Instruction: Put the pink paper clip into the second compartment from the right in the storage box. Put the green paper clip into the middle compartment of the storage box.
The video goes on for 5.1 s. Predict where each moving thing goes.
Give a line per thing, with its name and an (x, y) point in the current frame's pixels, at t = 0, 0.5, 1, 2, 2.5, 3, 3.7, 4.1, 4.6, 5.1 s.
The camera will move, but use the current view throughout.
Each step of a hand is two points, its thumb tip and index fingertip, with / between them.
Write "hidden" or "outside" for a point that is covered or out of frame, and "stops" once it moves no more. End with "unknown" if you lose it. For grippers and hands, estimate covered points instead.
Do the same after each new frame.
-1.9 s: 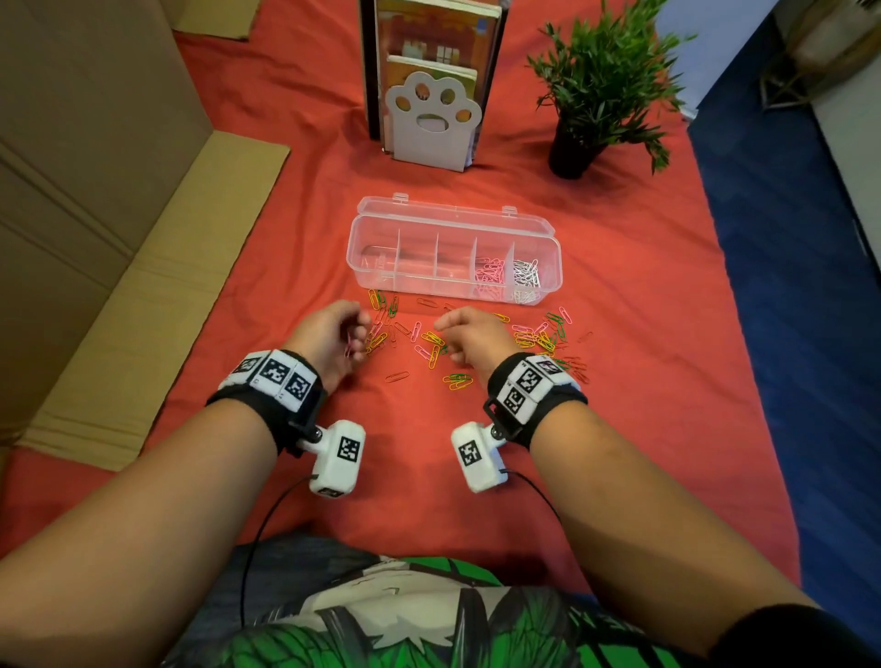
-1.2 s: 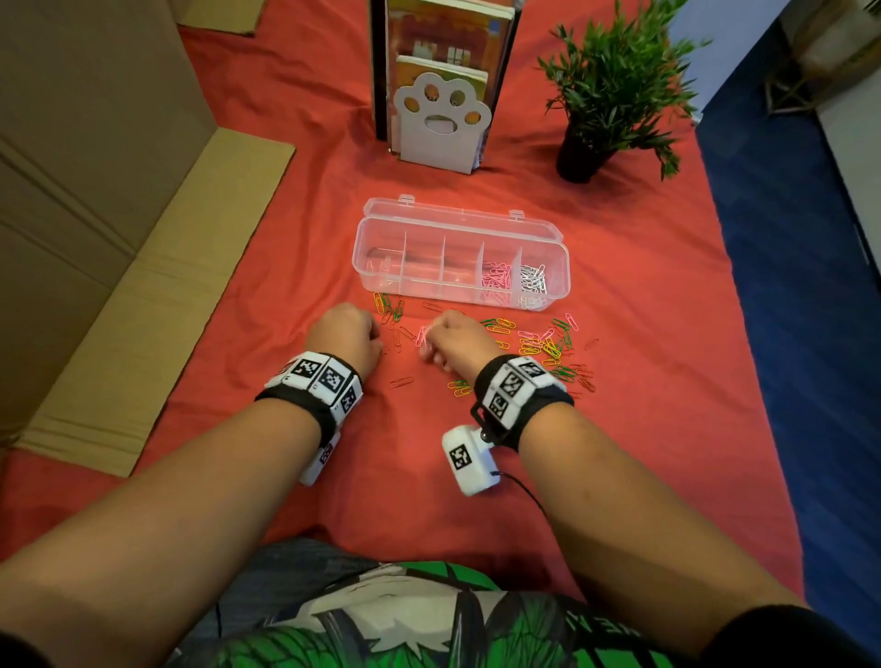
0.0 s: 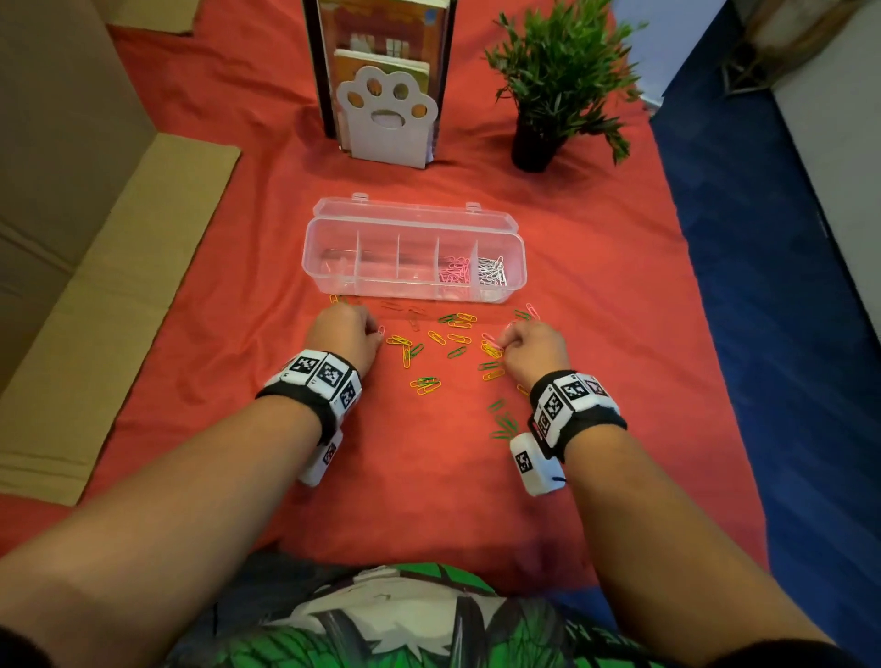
bunch of pink paper clips: (380, 331) (392, 328) (431, 340) hidden hidden hidden hidden hidden hidden hidden
bunch of pink paper clips: hidden hidden (556, 324) (564, 308) (568, 299) hidden hidden hidden hidden hidden
left hand: (381, 330)/(373, 327) (385, 328)/(382, 336) (432, 330)/(448, 320) (495, 323)/(489, 318) (483, 262)/(489, 257) (415, 241)/(430, 227) (415, 375)/(422, 365) (425, 386)/(430, 376) (412, 372)/(422, 355) (443, 371)/(448, 373)
right hand: (518, 347)/(497, 344) (491, 340)/(495, 326) (559, 310)/(548, 307) (550, 325)/(557, 312) (566, 279)/(557, 273) (519, 249)/(502, 239) (526, 372)/(514, 377) (497, 437)/(505, 407) (520, 400)/(506, 400) (545, 443)/(527, 443)

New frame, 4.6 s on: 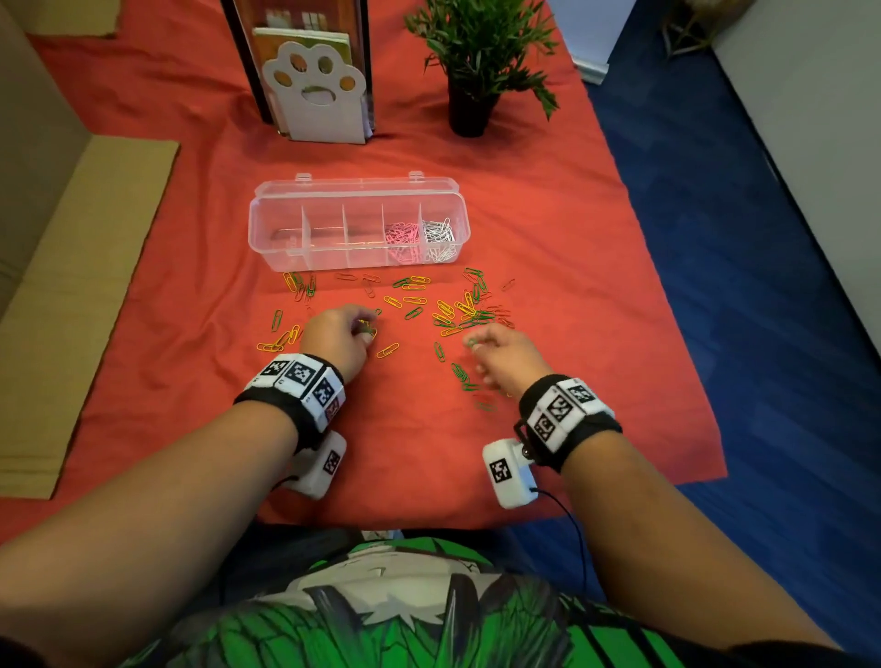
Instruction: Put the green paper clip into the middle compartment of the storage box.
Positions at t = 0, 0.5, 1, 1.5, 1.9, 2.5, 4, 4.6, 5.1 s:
bunch of green paper clips: hidden hidden hidden hidden hidden (442, 332) hidden (440, 357) (429, 342)
bunch of green paper clips: hidden hidden hidden hidden hidden hidden hidden (525, 373) (519, 341)
left hand: (368, 332)/(377, 316) (398, 327)/(403, 329) (448, 362)/(452, 354) (429, 349)/(436, 341) (435, 350)/(428, 345) (445, 331)/(444, 326) (465, 371)/(466, 360) (455, 335)/(461, 344) (473, 382)/(470, 380)
right hand: (476, 348)/(461, 348) (505, 385)/(488, 388) (495, 387)/(491, 382) (505, 354)/(490, 352) (499, 359)/(501, 347) (510, 362)/(509, 362) (496, 389)/(498, 389) (505, 377)/(494, 367) (533, 308)/(499, 321)

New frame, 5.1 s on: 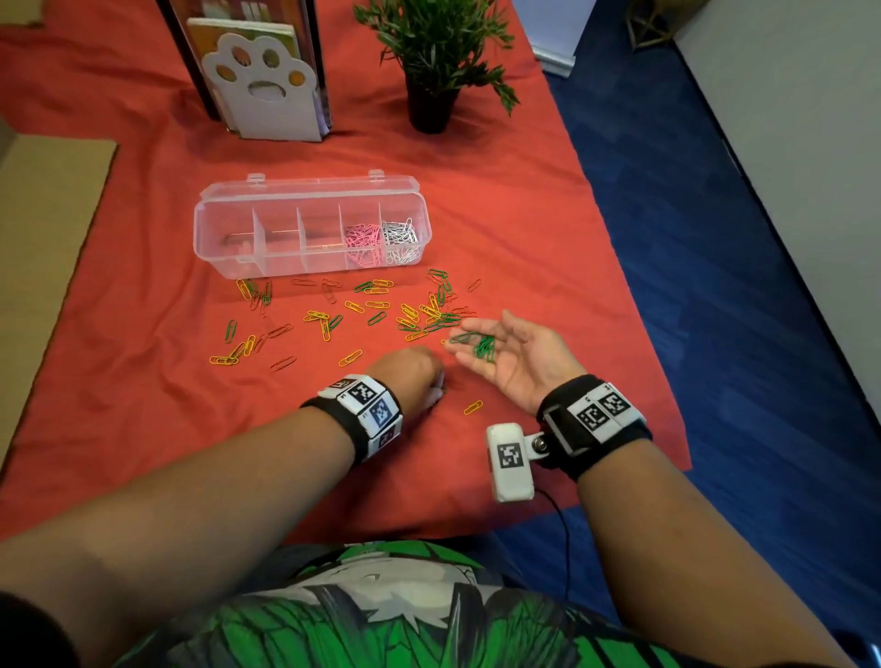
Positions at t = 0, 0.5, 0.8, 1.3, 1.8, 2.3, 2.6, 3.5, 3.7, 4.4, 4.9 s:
bunch of green paper clips: (391, 350) (379, 334) (329, 323) (318, 229) hidden hidden hidden hidden hidden hidden hidden
bunch of green paper clips: (483, 346) (467, 344) (437, 326) (419, 264) (316, 231) hidden hidden hidden hidden hidden hidden
left hand: (440, 388)/(437, 386) (388, 329)/(387, 332) (338, 302)/(357, 293) (300, 199)/(307, 188) (221, 299)/(227, 287) (245, 283)/(239, 280) (260, 333)/(249, 306) (219, 330)/(246, 313) (237, 320)/(253, 310) (222, 324)/(239, 315) (262, 320)/(258, 319)
right hand: (497, 311)/(462, 326) (454, 328)/(439, 324) (437, 326)/(416, 306) (417, 251)/(401, 247) (330, 202)/(309, 186) (392, 303)/(366, 284) (383, 312)/(366, 300) (404, 310)/(384, 310) (383, 311)/(379, 309) (356, 310)/(333, 308) (343, 317)/(331, 306)

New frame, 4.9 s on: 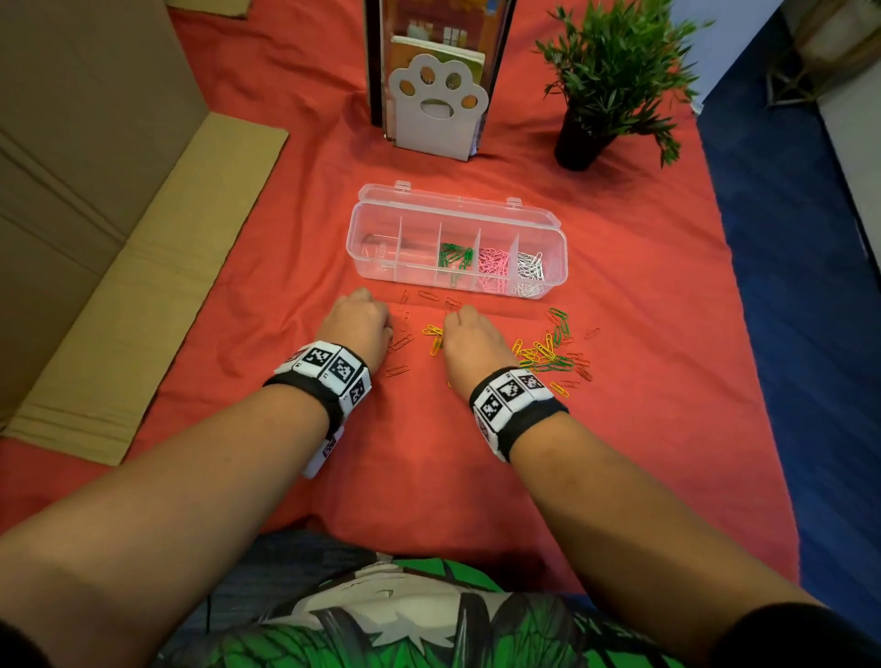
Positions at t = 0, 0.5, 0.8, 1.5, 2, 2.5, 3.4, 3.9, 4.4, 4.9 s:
bunch of green paper clips: (474, 349) (479, 358) (483, 358) (494, 360) hidden hidden hidden hidden hidden (597, 347)
left hand: (389, 325)/(383, 323) (354, 318)/(369, 309) (385, 321)/(378, 330) (354, 318)/(363, 306) (343, 342)/(345, 332) (344, 324)/(357, 316) (513, 345)/(518, 337) (491, 364)/(505, 361) (527, 319)/(542, 308) (517, 320)/(530, 325)
right hand: (465, 339)/(453, 325) (471, 341)/(472, 338) (454, 347)/(453, 352) (494, 344)/(487, 336) (511, 354)/(506, 359) (500, 368)/(497, 353) (588, 339)/(577, 339) (566, 328)/(560, 311) (558, 337)/(561, 337) (594, 337)/(589, 330)

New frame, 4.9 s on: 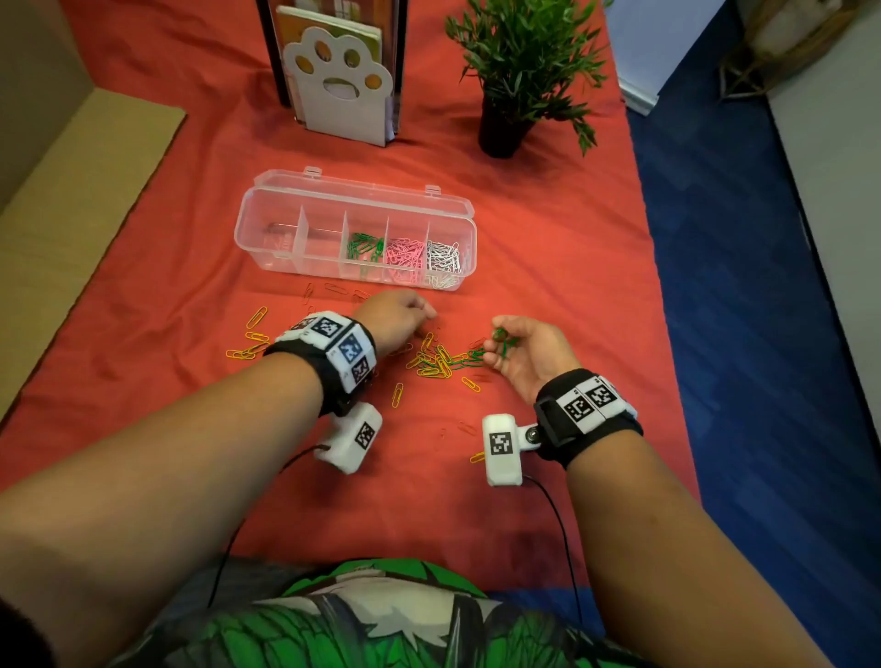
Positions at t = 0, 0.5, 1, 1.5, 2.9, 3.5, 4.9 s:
bunch of green paper clips: hidden hidden hidden hidden hidden (347, 343) (345, 234)
bunch of green paper clips: (504, 340) hidden hidden hidden hidden (478, 369) (462, 327)
left hand: (422, 313)/(435, 318) (423, 365)/(420, 349) (360, 353)/(358, 351) (410, 374)/(415, 364) (418, 368)/(415, 368) (367, 329)/(369, 335) (346, 204)/(357, 201)
right hand: (502, 329)/(494, 322) (456, 369)/(461, 358) (451, 354)/(452, 359) (454, 385)/(444, 387) (444, 378)/(444, 373) (469, 352)/(462, 339) (445, 331)/(441, 331)

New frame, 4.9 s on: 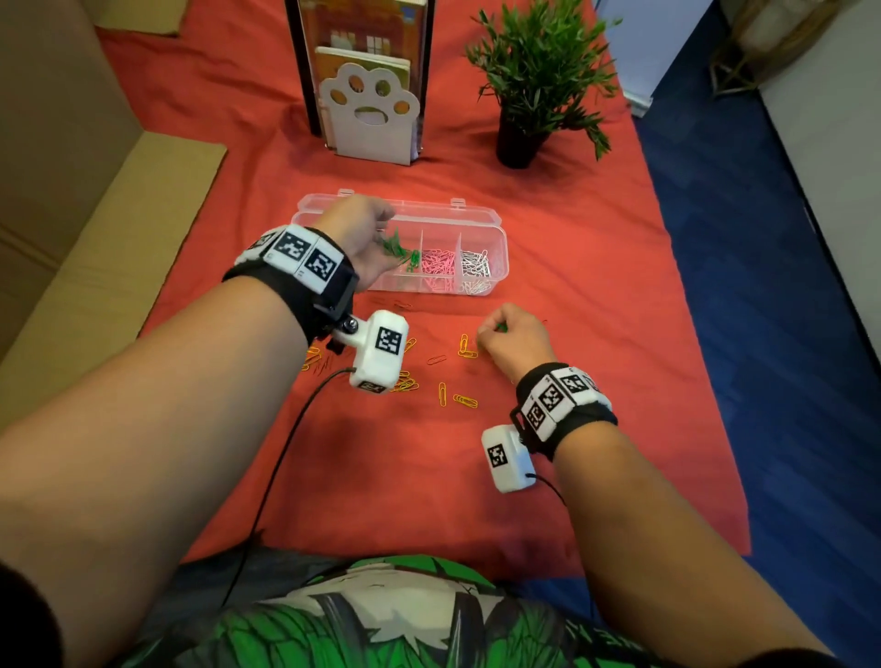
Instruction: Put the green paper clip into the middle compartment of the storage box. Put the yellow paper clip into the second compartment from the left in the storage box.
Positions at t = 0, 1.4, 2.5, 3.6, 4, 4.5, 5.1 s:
bunch of yellow paper clips: hidden hidden (361, 370) (348, 363) (366, 363) (384, 362) hidden
bunch of yellow paper clips: hidden hidden hidden (438, 359) (429, 352) (418, 343) hidden
left hand: (395, 220)/(403, 217) (384, 378)/(387, 369) (355, 362)/(369, 354) (344, 348)/(374, 350) (401, 391)/(386, 365) (386, 368)/(380, 376) (403, 367)/(394, 368)
right hand: (485, 333)/(482, 332) (468, 359)/(466, 365) (450, 393)/(460, 377) (429, 339)/(419, 338) (404, 351)/(379, 328) (425, 344)/(420, 341) (433, 354)/(430, 355)

